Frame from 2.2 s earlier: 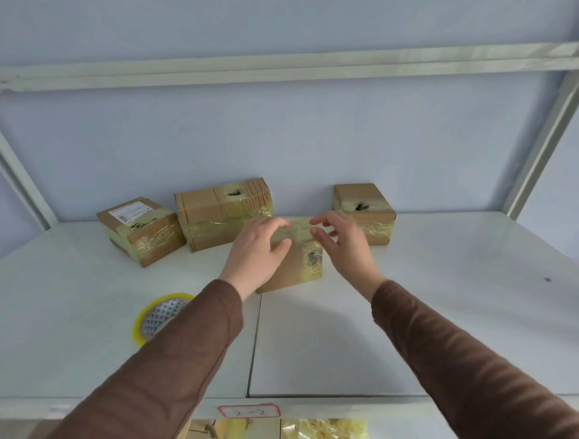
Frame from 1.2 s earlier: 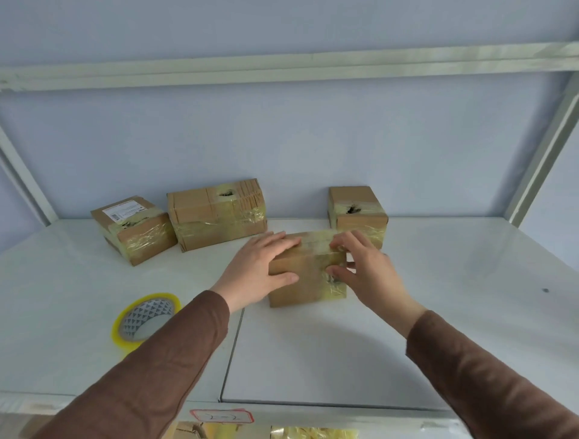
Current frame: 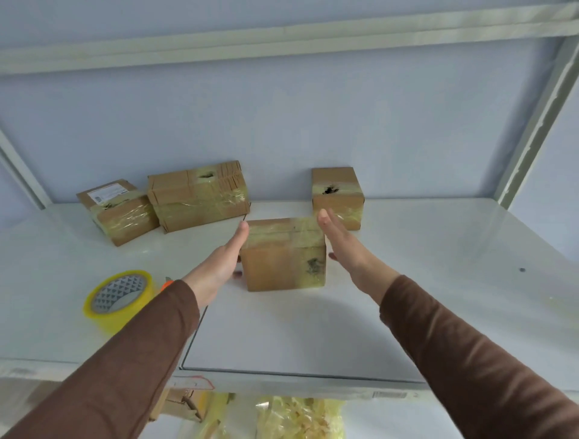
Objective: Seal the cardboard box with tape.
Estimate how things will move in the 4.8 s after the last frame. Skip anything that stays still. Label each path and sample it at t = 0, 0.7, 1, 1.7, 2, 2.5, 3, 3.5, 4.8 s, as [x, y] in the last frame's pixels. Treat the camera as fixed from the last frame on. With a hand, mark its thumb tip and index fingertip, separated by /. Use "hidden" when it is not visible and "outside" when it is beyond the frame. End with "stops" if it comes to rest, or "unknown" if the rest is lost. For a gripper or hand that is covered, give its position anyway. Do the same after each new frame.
small taped cardboard box: [284, 254] [288, 280] [289, 279] [270, 279] [267, 283] [268, 285] [274, 298] [279, 299] [284, 266]
left hand: [249, 217]/[256, 229] [283, 249]/[262, 231] [285, 249]/[267, 234] [275, 279]/[279, 235] [276, 273]/[279, 238] [242, 233]/[259, 238] [263, 248]/[249, 224] [277, 260]/[265, 246] [258, 245]/[245, 225]
right hand: [317, 209]/[321, 204] [299, 250]/[317, 230] [299, 253]/[316, 234] [288, 278]/[288, 241] [291, 275]/[289, 247] [305, 229]/[314, 227] [308, 254]/[329, 235] [301, 263]/[318, 250] [319, 229]/[310, 233]

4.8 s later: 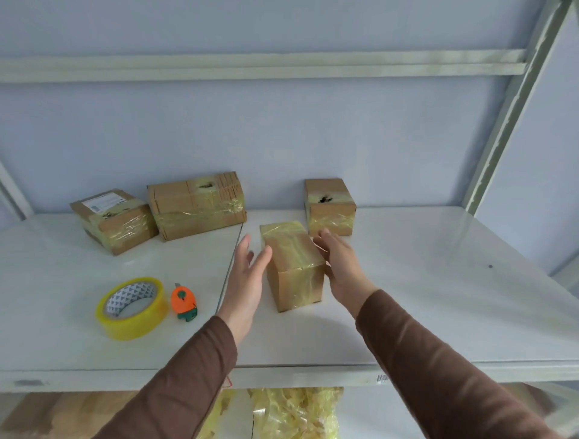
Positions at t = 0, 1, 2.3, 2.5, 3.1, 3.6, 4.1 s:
small taped cardboard box: [293, 265] [295, 253] [295, 253] [295, 253] [295, 253] [305, 251] [328, 247]
yellow tape roll: [132, 307] [147, 312] [265, 284] [290, 297] [336, 328] [339, 326] [341, 327]
orange carrot-shaped cutter: [184, 301] [184, 301] [304, 293] [323, 280] [352, 289] [354, 292] [352, 296]
left hand: [270, 247]/[254, 230] [165, 312]/[168, 276] [266, 233]/[261, 246] [267, 210]/[266, 220] [289, 207]/[286, 213] [286, 210]/[284, 214] [300, 268]/[305, 218]
right hand: [320, 232]/[311, 237] [192, 300]/[208, 260] [276, 289]/[272, 249] [290, 277]/[286, 236] [324, 282]/[314, 279] [327, 285]/[318, 281] [326, 287]/[319, 281]

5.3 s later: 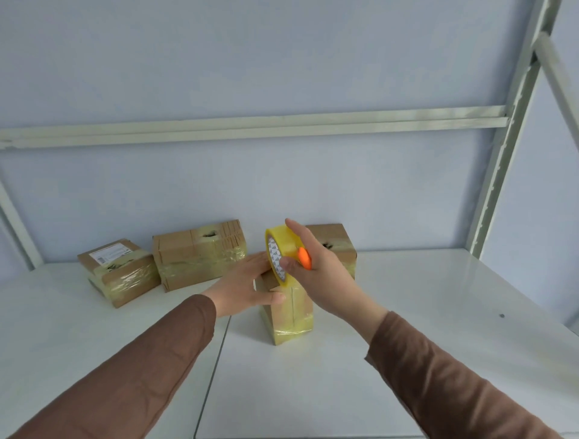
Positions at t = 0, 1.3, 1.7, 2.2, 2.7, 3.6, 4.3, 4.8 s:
small taped cardboard box: [288, 308] [286, 306] [281, 301] [288, 294] [271, 306] [275, 284] [270, 281] [270, 281]
yellow tape roll: [284, 256] [293, 270] [297, 285] [317, 368] [292, 272] [296, 362] [287, 360] [288, 362]
orange carrot-shaped cutter: [304, 258] [315, 295] [314, 271] [334, 338] [326, 278] [305, 339] [333, 313] [299, 274]
left hand: [287, 297]/[290, 260] [286, 314]/[284, 257] [281, 301]/[285, 275] [289, 295]/[293, 270] [257, 259]/[277, 257] [265, 274]/[287, 257] [287, 311]/[292, 314] [287, 309]/[297, 320]
right hand: [282, 256]/[287, 217] [291, 289]/[305, 243] [291, 271]/[290, 245] [308, 346]/[300, 318] [299, 280]/[291, 247] [285, 342]/[275, 314] [309, 309]/[310, 289] [296, 279]/[298, 270]

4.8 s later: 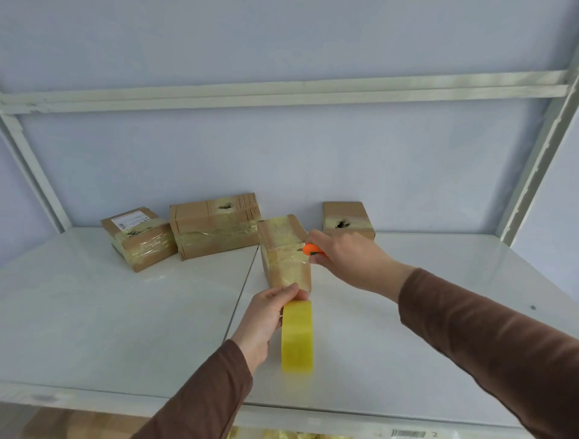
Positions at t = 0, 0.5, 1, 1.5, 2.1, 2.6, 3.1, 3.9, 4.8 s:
small taped cardboard box: [285, 253] [285, 253] [285, 253] [285, 253] [285, 253] [282, 259] [289, 254] [309, 292] [310, 301]
yellow tape roll: [297, 335] [299, 331] [247, 345] [183, 352] [186, 330] [175, 325] stops
orange carrot-shaped cutter: [312, 249] [314, 228] [294, 217] [227, 286] [221, 323] stops
left hand: [298, 284]/[307, 295] [295, 283]/[304, 293] [267, 293]/[272, 309] [223, 309]/[225, 319] [200, 325]/[217, 274] [277, 243]/[273, 238] [282, 264]/[262, 229] [304, 293]/[300, 254] [277, 276]/[283, 273]
right hand: [308, 255]/[312, 245] [312, 233]/[311, 227] [293, 221]/[287, 206] [212, 293]/[226, 292] [223, 316]/[232, 302] [286, 239]/[293, 238] [298, 252]/[306, 239] [319, 294]/[317, 255] [343, 275]/[341, 276]

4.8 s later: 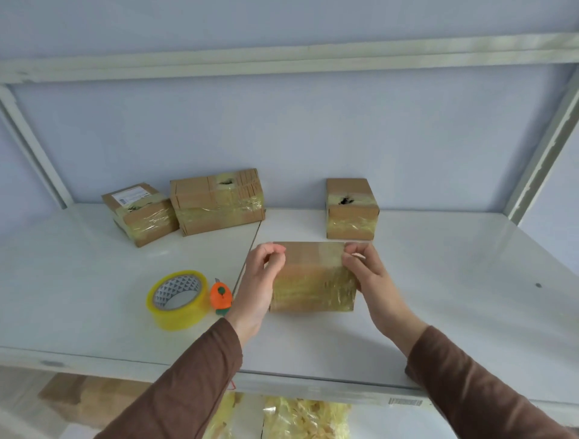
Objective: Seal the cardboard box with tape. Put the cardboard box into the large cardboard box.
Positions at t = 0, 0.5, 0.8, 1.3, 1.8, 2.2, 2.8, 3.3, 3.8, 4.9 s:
small taped cardboard box: [312, 276] [311, 282] [312, 283] [314, 286] [315, 287] [315, 285] [315, 295] [333, 278] [366, 270] outside
left hand: [279, 252]/[286, 249] [301, 259]/[290, 254] [300, 258]/[290, 253] [296, 278]/[302, 231] [316, 284]/[317, 251] [277, 249]/[275, 240] [301, 267]/[288, 257] [302, 268]/[298, 273] [353, 292]/[345, 264] outside
right hand: [345, 251]/[344, 253] [326, 258]/[330, 248] [328, 259]/[333, 249] [334, 279]/[336, 257] [329, 283]/[322, 253] [351, 248]/[349, 233] [336, 267]/[346, 248] [374, 225]/[379, 228] [385, 290]/[389, 269] outside

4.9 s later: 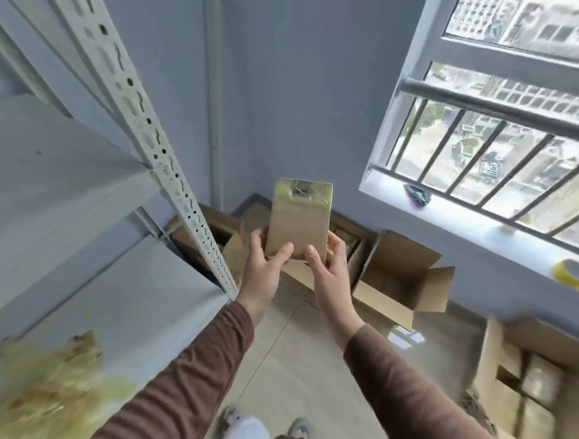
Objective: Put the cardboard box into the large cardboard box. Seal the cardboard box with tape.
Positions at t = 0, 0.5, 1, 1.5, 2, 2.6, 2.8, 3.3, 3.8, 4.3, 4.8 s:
small taped cardboard box: [299, 220] [377, 232] [404, 249] [397, 266] [381, 277] [378, 271] [384, 276] [384, 276] [384, 276] [384, 276] hidden
left hand: [289, 245]/[275, 227] [365, 242]/[355, 231] [394, 255]/[385, 253] [390, 266]/[378, 275] [376, 279]/[374, 284] [375, 277]/[373, 283] [383, 273]/[379, 278] [369, 233]/[367, 236] [288, 232]/[296, 226] outside outside
right hand: [309, 246]/[323, 231] [383, 246]/[389, 241] [408, 260]/[411, 261] [400, 273]/[403, 274] [382, 283]/[387, 286] [382, 280]/[388, 282] [390, 277]/[394, 279] [393, 242]/[394, 239] [319, 237]/[318, 226] [45, 278]/[36, 259] outside

